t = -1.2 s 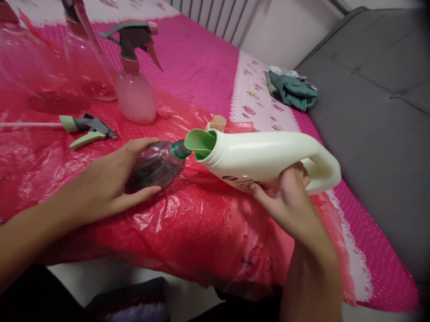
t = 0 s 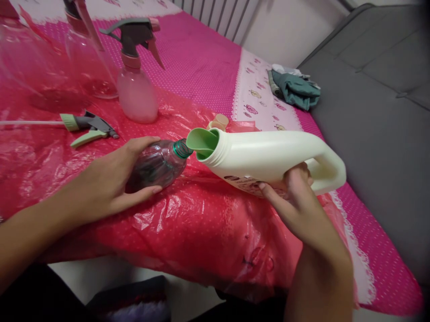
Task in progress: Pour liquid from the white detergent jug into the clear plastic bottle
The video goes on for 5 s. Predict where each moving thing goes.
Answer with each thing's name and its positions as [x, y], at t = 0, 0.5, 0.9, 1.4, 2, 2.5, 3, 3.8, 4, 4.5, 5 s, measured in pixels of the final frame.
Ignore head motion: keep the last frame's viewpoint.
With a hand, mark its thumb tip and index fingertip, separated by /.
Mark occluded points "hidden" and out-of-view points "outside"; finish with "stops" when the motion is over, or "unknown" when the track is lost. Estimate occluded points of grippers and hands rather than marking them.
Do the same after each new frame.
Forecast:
right hand: [264, 183]/[268, 162] [265, 183]/[269, 163] [263, 183]/[269, 166] [262, 183]/[269, 163] [265, 182]/[269, 164] [262, 183]/[269, 162] [259, 181]/[270, 155] [255, 182]/[270, 155] [251, 180]/[270, 156] [261, 182]/[270, 161] [258, 182]/[271, 161]

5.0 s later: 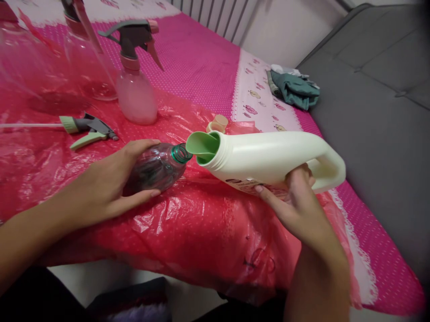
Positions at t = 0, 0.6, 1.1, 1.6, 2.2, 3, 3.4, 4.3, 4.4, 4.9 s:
right hand: [259, 183]/[271, 162] [257, 183]/[271, 158] [260, 185]/[268, 159] [262, 185]/[270, 154] stops

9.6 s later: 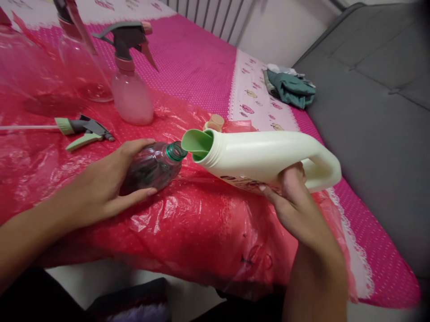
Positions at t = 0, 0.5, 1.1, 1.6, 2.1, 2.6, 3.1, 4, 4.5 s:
right hand: [263, 185]/[264, 151] [258, 184]/[267, 151] [254, 183]/[265, 151] [251, 182]/[269, 148] [252, 183]/[269, 147] [259, 183]/[267, 149] [264, 183]/[262, 153] [253, 183]/[266, 150] [255, 179]/[274, 152]

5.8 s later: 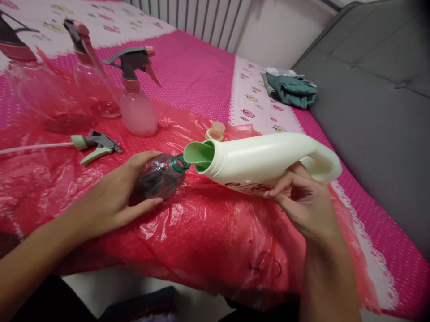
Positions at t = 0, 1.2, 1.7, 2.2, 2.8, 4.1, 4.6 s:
right hand: [265, 189]/[271, 197] [262, 187]/[259, 189] [263, 192]/[271, 194] [266, 191]/[285, 185] [246, 180]/[270, 155] [243, 183]/[271, 160] [241, 184]/[272, 159]

